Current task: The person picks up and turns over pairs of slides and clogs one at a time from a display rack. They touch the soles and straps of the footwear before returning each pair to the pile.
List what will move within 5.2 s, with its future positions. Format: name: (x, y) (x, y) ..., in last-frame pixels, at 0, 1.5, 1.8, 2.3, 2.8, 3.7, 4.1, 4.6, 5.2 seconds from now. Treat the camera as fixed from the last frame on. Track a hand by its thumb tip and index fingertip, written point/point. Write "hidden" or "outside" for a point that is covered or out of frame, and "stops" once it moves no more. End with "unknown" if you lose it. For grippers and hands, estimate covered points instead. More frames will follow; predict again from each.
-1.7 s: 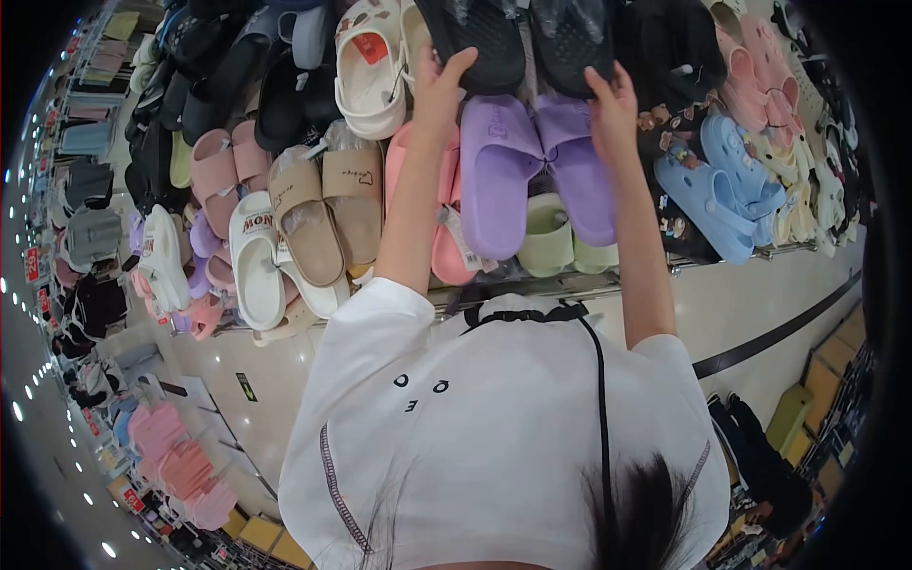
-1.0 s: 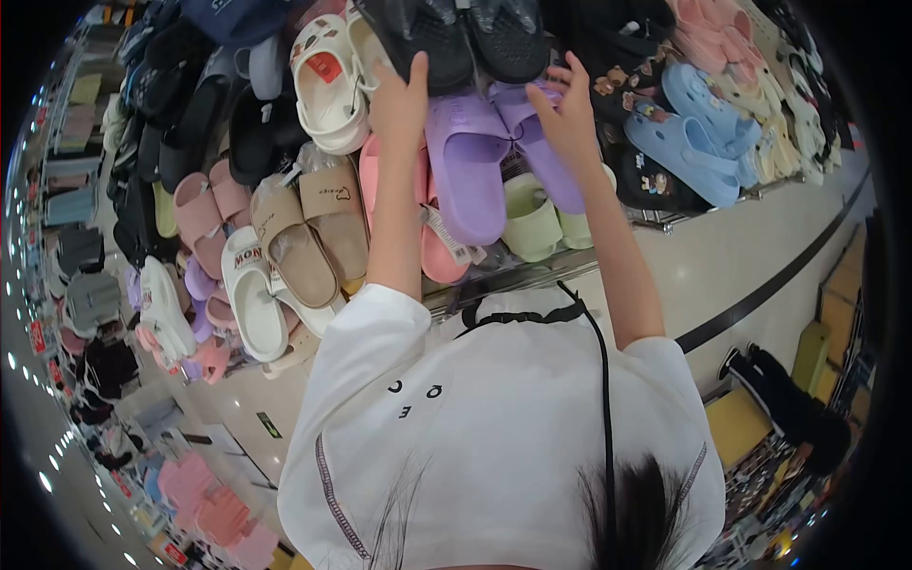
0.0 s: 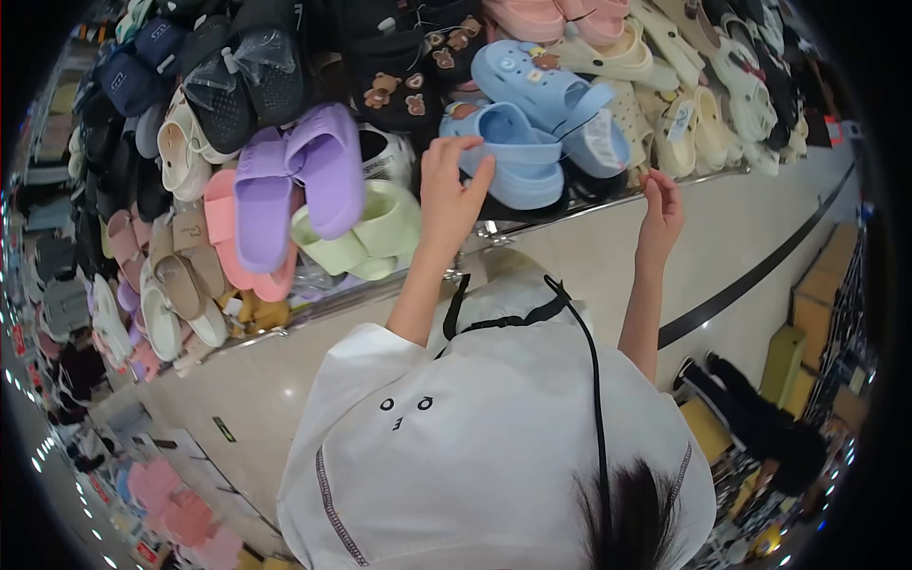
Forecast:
pink clog: (524, 11) outside outside outside (449, 16) outside (419, 25) (534, 0) (608, 57)
pink clog with tag: (596, 11) outside outside outside outside (552, 83) (579, 5) (576, 40) outside
left hand: (490, 164)/(477, 144) outside outside (505, 3)/outside (452, 47)/(397, 2) (454, 39)/(386, 17) (448, 65)/(356, 45) (528, 57)/(516, 17) (595, 109)/(618, 105)
right hand: (650, 182)/(649, 171) outside outside outside outside (568, 131)/(605, 132) (581, 58)/(618, 21) (580, 1)/outside (605, 22)/(615, 0)

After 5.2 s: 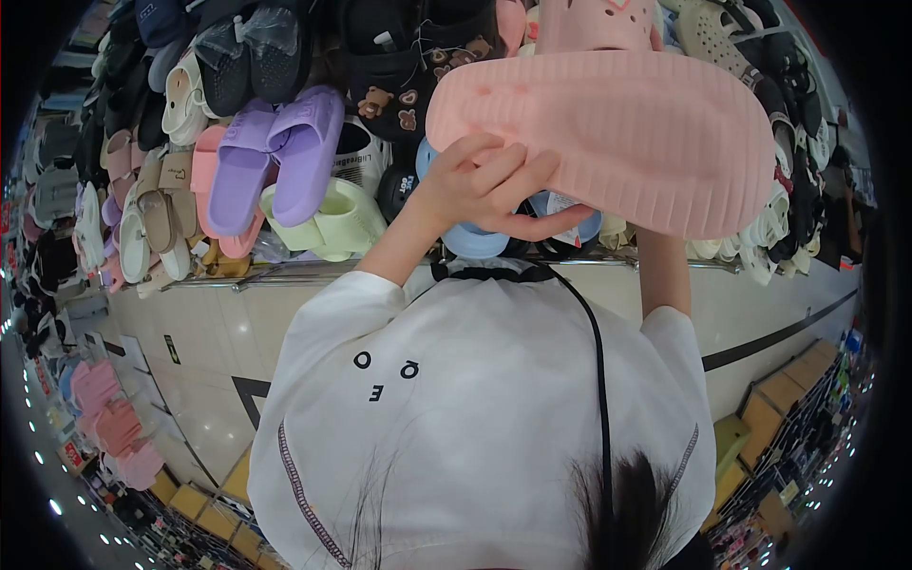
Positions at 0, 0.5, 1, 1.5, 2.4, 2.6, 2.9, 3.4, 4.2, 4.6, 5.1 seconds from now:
pink clog: (601, 140) (486, 54) (505, 60) (533, 5) outside (536, 7) stops
pink clog with tag: (598, 26) (651, 75) (647, 98) (626, 34) (613, 31) (625, 38) stops
beige clog with brown insole: (712, 43) (712, 43) (712, 43) (712, 43) (712, 43) (712, 43) (740, 81) (742, 93) (756, 109) (757, 105) (750, 91)
beige clog with brown insole: hidden hidden hidden hidden hidden hidden hidden hidden hidden (723, 94) (729, 74)
left hand: (565, 191)/(584, 200) (469, 108)/(405, 56) (471, 92)/(421, 39) outside (568, 16)/outside (642, 51)/(638, 28) (683, 97)/(676, 71) (732, 130)/(714, 91) (733, 128)/(699, 74) (735, 126)/(715, 70) (728, 112)/(700, 55)
right hand: (634, 88)/(658, 66) (671, 90)/(687, 58) (655, 119)/(681, 91) (644, 13)/outside (642, 41)/(661, 28) (702, 78)/(715, 62) (753, 110)/(767, 102) (744, 82)/(746, 59) (767, 122)/(773, 102) (732, 86)/(718, 74) (736, 78)/(727, 76)

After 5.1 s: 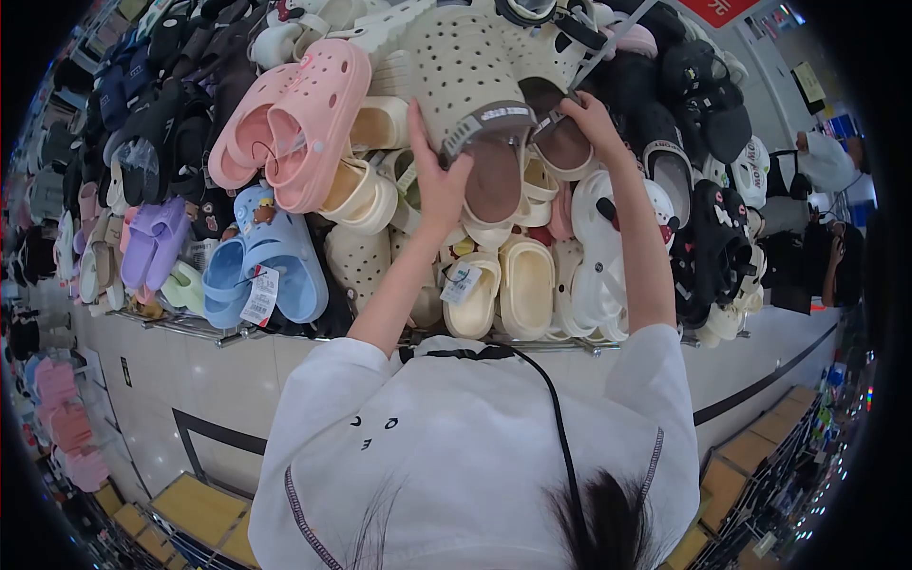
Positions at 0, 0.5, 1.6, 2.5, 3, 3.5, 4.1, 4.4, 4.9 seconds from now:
beige clog with brown insole: (473, 117) (435, 149) (468, 190) (500, 174) (472, 183) (406, 175) (411, 153) (427, 161) (486, 161)
beige clog with brown insole: (553, 107) (599, 145) (569, 198) (539, 240) (595, 188) (498, 243) (409, 308) (398, 323) (423, 247)
left hand: (466, 158)/(412, 103) (421, 189)/(370, 133) (439, 211)/(413, 149) (473, 260)/(443, 173) (448, 261)/(382, 195) (422, 235)/(385, 202) (412, 251)/(403, 215) (401, 240)/(402, 207) (422, 224)/(432, 198)
right hand: (557, 109)/(557, 111) (597, 196)/(619, 171) (590, 247)/(590, 220) (560, 232)/(565, 218) (569, 261)/(603, 223) (522, 307)/(589, 284) (434, 354)/(415, 349) (469, 353)/(471, 324) (487, 345)/(518, 294)

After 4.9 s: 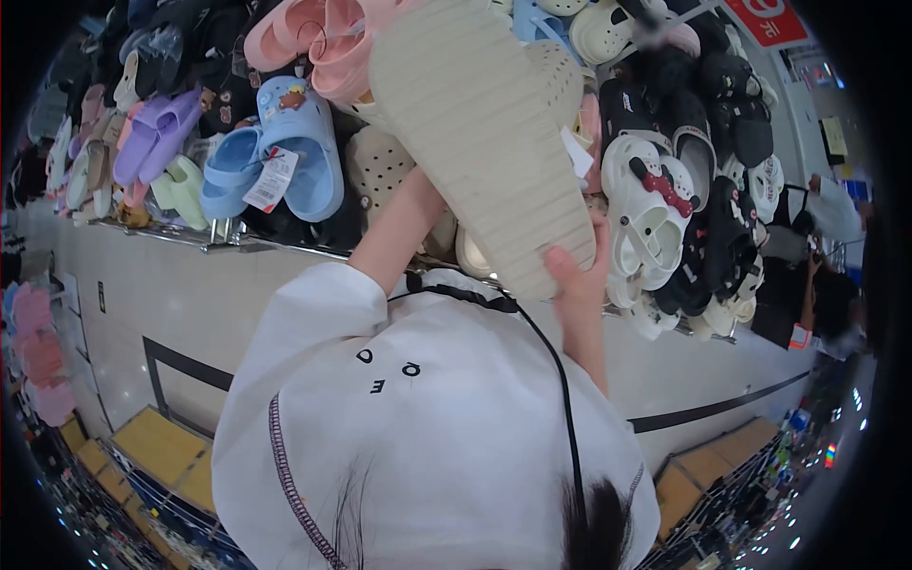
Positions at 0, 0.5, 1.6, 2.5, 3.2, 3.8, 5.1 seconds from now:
beige clog with brown insole: (553, 85) hidden (548, 89) (635, 123) (522, 99) (512, 81) (558, 99)
beige clog with brown insole: (484, 142) (571, 141) (560, 198) hidden (606, 139) (598, 133) (610, 141)
left hand: (490, 118)/(495, 104) (552, 121)/(552, 116) (523, 177)/(522, 85) (597, 233)/(633, 151) (497, 93)/(509, 89) (481, 94)/(471, 59) (722, 258)/(702, 236)
right hand: (540, 253)/(567, 215) (555, 264)/(604, 248) (606, 207)/(553, 176) (618, 198)/(569, 158) (646, 145)/(610, 130) (625, 174)/(608, 165) (742, 265)/(736, 261)

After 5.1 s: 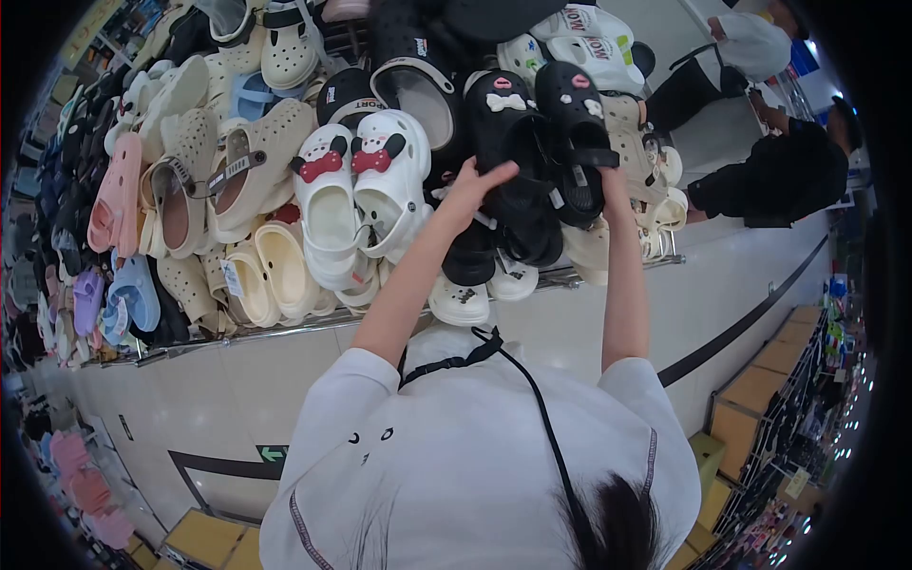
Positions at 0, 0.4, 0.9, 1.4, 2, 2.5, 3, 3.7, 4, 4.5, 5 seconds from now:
black clog with white bow: (507, 145) (469, 109) (390, 157) (386, 168) (378, 167) (411, 185) (430, 198) (489, 190) (514, 193) (509, 187) (487, 172)
black clog with bear and flower charms: (576, 140) (604, 115) (531, 165) (521, 188) (543, 195) (571, 213) (565, 221) (567, 227) (573, 233) (613, 223) (597, 199)
left hand: (510, 171)/(489, 161) (466, 163)/(455, 126) (343, 213)/(360, 161) (311, 219)/(370, 182) (316, 211)/(356, 169) (335, 215)/(389, 170) (364, 200)/(413, 182) (517, 225)/(454, 152) (546, 244)/(480, 154) (475, 191)/(496, 179) (449, 182)/(476, 158)
right hand: (589, 158)/(585, 158) (609, 158)/(616, 142) (559, 270)/(555, 176) (608, 263)/(542, 200) (609, 224)/(553, 192) (628, 246)/(578, 206) (626, 249)/(576, 213) (600, 229)/(563, 216) (599, 238)/(565, 224) (655, 246)/(599, 182) (632, 215)/(589, 183)

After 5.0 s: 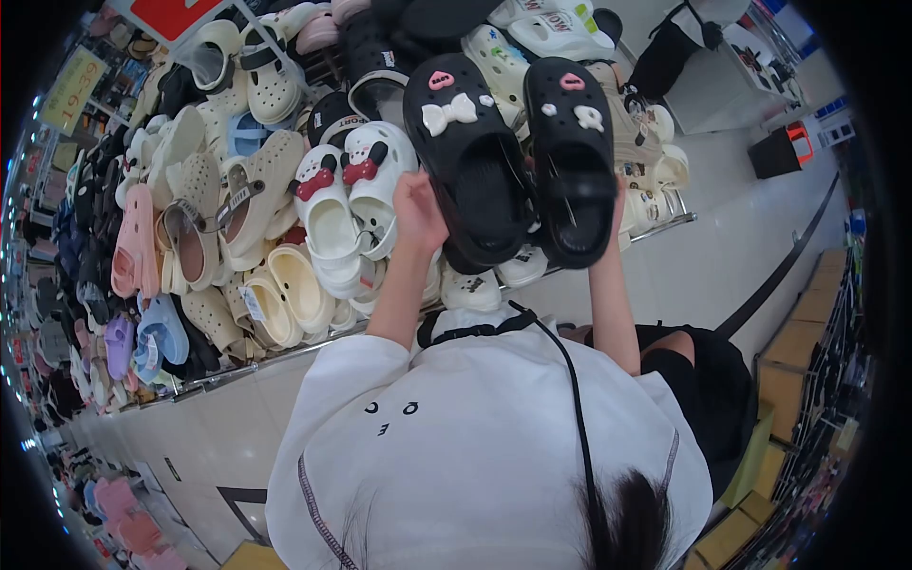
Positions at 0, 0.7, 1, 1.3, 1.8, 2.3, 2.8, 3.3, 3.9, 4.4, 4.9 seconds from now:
black clog with white bow: (465, 160) (477, 133) stops
black clog with bear and flower charms: (571, 160) (540, 119) (540, 119) (540, 119) (540, 119) (540, 119) (540, 119) (540, 119) (540, 119) (540, 119) hidden
tan clog with buckle strap: (619, 132) (619, 132) (619, 132) (619, 132) (619, 132) (619, 132) (604, 133) (613, 136) (645, 123) (663, 128) (669, 156)
tan clog with buckle strap: (589, 81) (589, 81) (589, 81) (589, 81) (589, 81) (591, 78) (596, 77) (623, 79) (673, 75) (721, 88) (740, 107)
left hand: (428, 175)/(451, 148) (454, 120)/(449, 124) (471, 159)/(441, 148) (481, 176)/(452, 158) (509, 183)/(486, 170) (642, 177)/(616, 168) (629, 146)/(590, 160) (632, 144)/(599, 148) (662, 149)/(631, 135) (661, 185)/(644, 146) (624, 202)/(647, 155)
right hand: (618, 171)/(567, 149) (575, 128)/(571, 128) (608, 175)/(602, 171) (639, 207)/(636, 204) (673, 123)/(670, 119) (602, 93)/(596, 86) (606, 91)/(602, 85) (627, 83)/(624, 81) (675, 98)/(663, 91) (714, 134)/(692, 112) (736, 140)/(707, 116)

